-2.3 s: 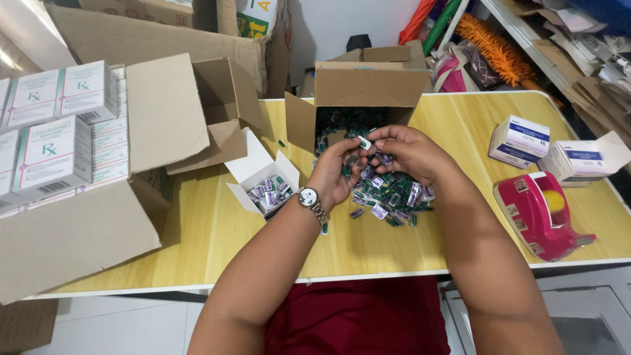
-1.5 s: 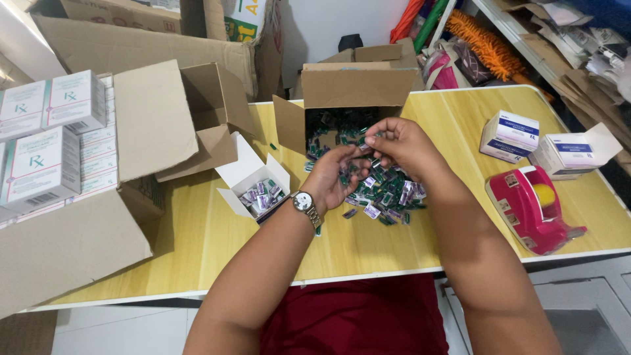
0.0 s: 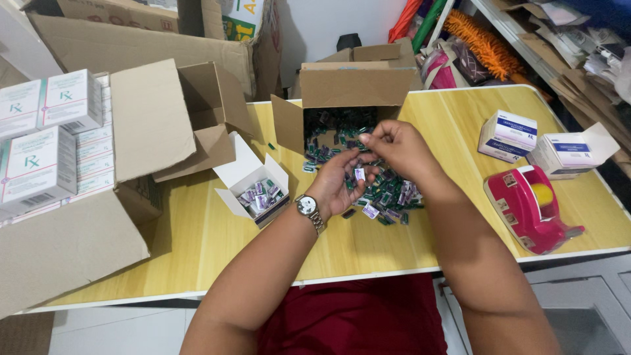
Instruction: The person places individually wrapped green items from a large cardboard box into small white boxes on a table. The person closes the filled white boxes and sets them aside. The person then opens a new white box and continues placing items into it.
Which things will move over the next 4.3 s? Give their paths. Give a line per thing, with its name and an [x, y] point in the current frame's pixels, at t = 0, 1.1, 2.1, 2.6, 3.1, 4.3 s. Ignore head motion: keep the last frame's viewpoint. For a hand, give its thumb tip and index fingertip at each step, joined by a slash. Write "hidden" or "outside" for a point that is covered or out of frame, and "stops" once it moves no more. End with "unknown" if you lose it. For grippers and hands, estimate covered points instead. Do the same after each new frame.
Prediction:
handful of wrapped green capsules: [355, 175] [358, 178] [309, 186] [281, 191] hidden hidden
handful of wrapped green capsules: hidden hidden hidden hidden [382, 176] [351, 159]
left hand: [355, 149]/[374, 158] [360, 149]/[370, 163] [280, 172]/[276, 179] [264, 183]/[279, 178] [297, 146]/[293, 143] [334, 139]/[358, 137]
right hand: [365, 136]/[371, 145] [366, 136]/[360, 140] [360, 153]/[355, 149] [388, 181]/[392, 163] [382, 194]/[375, 172] [367, 150]/[357, 135]

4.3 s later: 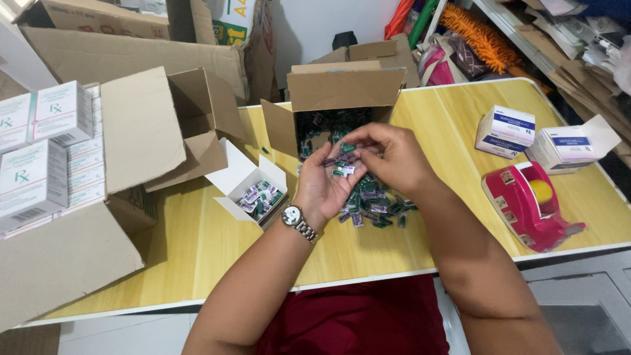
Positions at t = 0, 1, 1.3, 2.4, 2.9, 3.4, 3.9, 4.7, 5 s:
handful of wrapped green capsules: [344, 164] [345, 171] [344, 172] [348, 167] [331, 162] [328, 162] [329, 162] [350, 177] [334, 176]
left hand: [326, 144]/[351, 141] [335, 148]/[357, 139] [333, 147]/[357, 140] [317, 141]/[360, 141] [303, 140]/[331, 136] [301, 139]/[327, 138] [303, 140]/[328, 139] [326, 155]/[355, 154] [328, 159]/[348, 154]
right hand: [359, 154]/[349, 140] [400, 111]/[382, 115] [399, 112]/[370, 120] [355, 175]/[353, 156] [358, 169]/[361, 158] [376, 195]/[370, 184] [375, 198]/[372, 184] [353, 187]/[351, 174] [335, 187]/[327, 166]

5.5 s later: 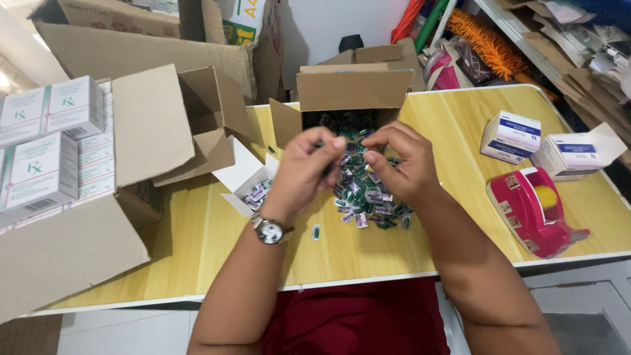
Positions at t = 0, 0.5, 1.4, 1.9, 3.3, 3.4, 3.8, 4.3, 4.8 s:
left hand: [336, 140]/[333, 152] [273, 170]/[268, 171] [264, 181]/[272, 167] [299, 154]/[292, 143] [339, 156]/[359, 154] [340, 157]/[360, 153] [345, 180]/[360, 153] [340, 161]/[357, 154] [350, 176]/[359, 156]
right hand: [366, 153]/[368, 144] [357, 156]/[359, 150] [331, 217]/[331, 217] [408, 192]/[424, 158] [383, 163]/[381, 158] [383, 161]/[382, 154] [376, 158]/[379, 156] stops

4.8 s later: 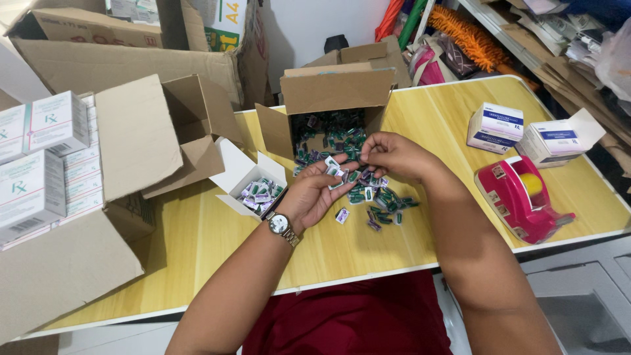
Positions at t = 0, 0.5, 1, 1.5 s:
left hand: [338, 177]/[346, 157] [325, 158]/[340, 158] [314, 158]/[337, 162] [316, 157]/[342, 164]
right hand: [363, 158]/[364, 158] [369, 144]/[355, 140] [366, 185]/[362, 164] [367, 169]/[360, 160]

